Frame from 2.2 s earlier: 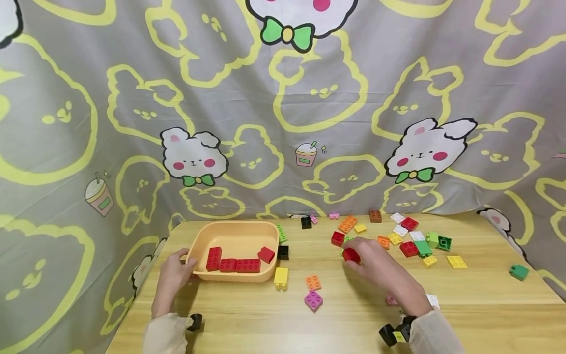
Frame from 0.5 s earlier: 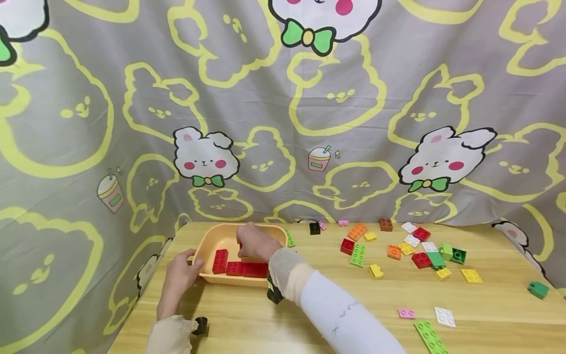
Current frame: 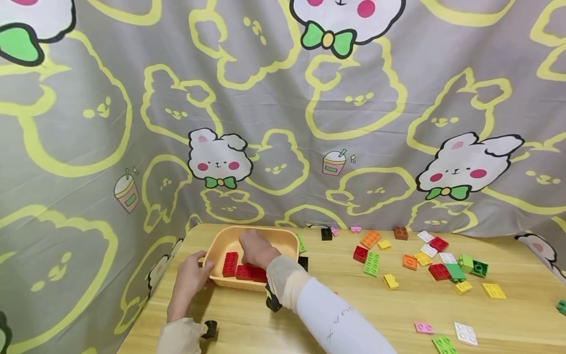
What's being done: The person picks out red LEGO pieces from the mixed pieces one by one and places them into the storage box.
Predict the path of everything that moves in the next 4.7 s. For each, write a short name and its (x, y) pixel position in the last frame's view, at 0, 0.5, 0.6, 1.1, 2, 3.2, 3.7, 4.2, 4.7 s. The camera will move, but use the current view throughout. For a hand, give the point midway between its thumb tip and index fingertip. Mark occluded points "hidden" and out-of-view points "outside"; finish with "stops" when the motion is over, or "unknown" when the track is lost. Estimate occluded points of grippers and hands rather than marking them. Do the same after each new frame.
red square LEGO brick: (360, 254) (360, 254) (360, 254) (360, 254) (361, 250) (350, 241) (327, 247) (303, 244) (275, 241)
right hand: (246, 260) (248, 249) (249, 244) (299, 234) (355, 248) (343, 241) (321, 251) (297, 252) (275, 248)

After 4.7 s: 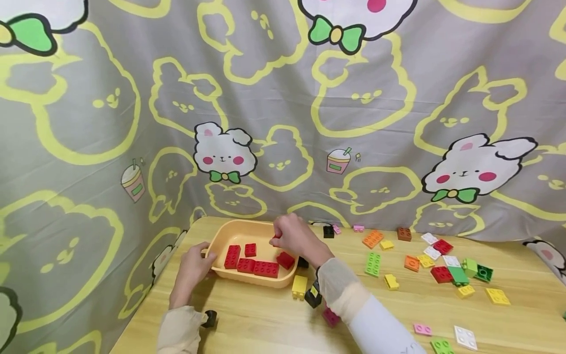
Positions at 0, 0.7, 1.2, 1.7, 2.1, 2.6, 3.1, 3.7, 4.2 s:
red square LEGO brick: (277, 236) (267, 252) stops
right hand: (276, 243) (265, 253) (263, 257) (262, 247) (283, 250) (341, 252) (398, 243) (440, 264) (440, 273)

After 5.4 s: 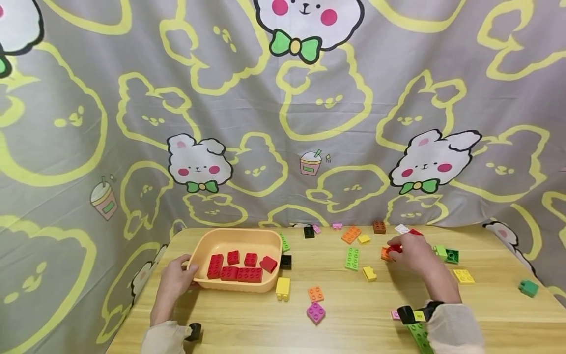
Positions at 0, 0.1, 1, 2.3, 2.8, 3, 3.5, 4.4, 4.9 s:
red square LEGO brick: (395, 250) (391, 250) (320, 243) (263, 245) (265, 247) stops
right hand: (391, 251) (387, 251) (314, 247) (263, 247) (261, 250) (261, 251) (262, 246) (318, 228) (378, 211)

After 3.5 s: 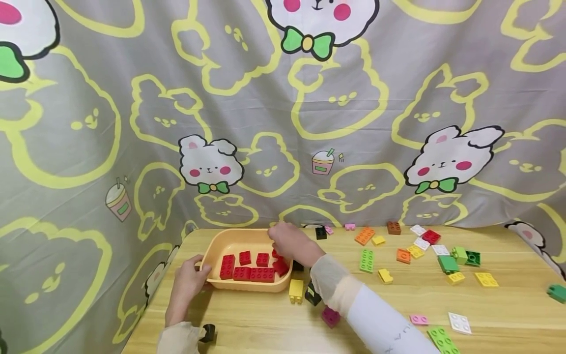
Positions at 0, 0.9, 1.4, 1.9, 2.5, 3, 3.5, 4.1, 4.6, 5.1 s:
red square LEGO brick: (431, 237) (431, 237) (431, 237) (431, 237) (428, 235) (430, 235) (428, 228) (373, 228) (323, 243) (294, 240)
right hand: (274, 247) (332, 229) (394, 211) (422, 225) (432, 239) (432, 241) (425, 234) (369, 234) (321, 246) (290, 244)

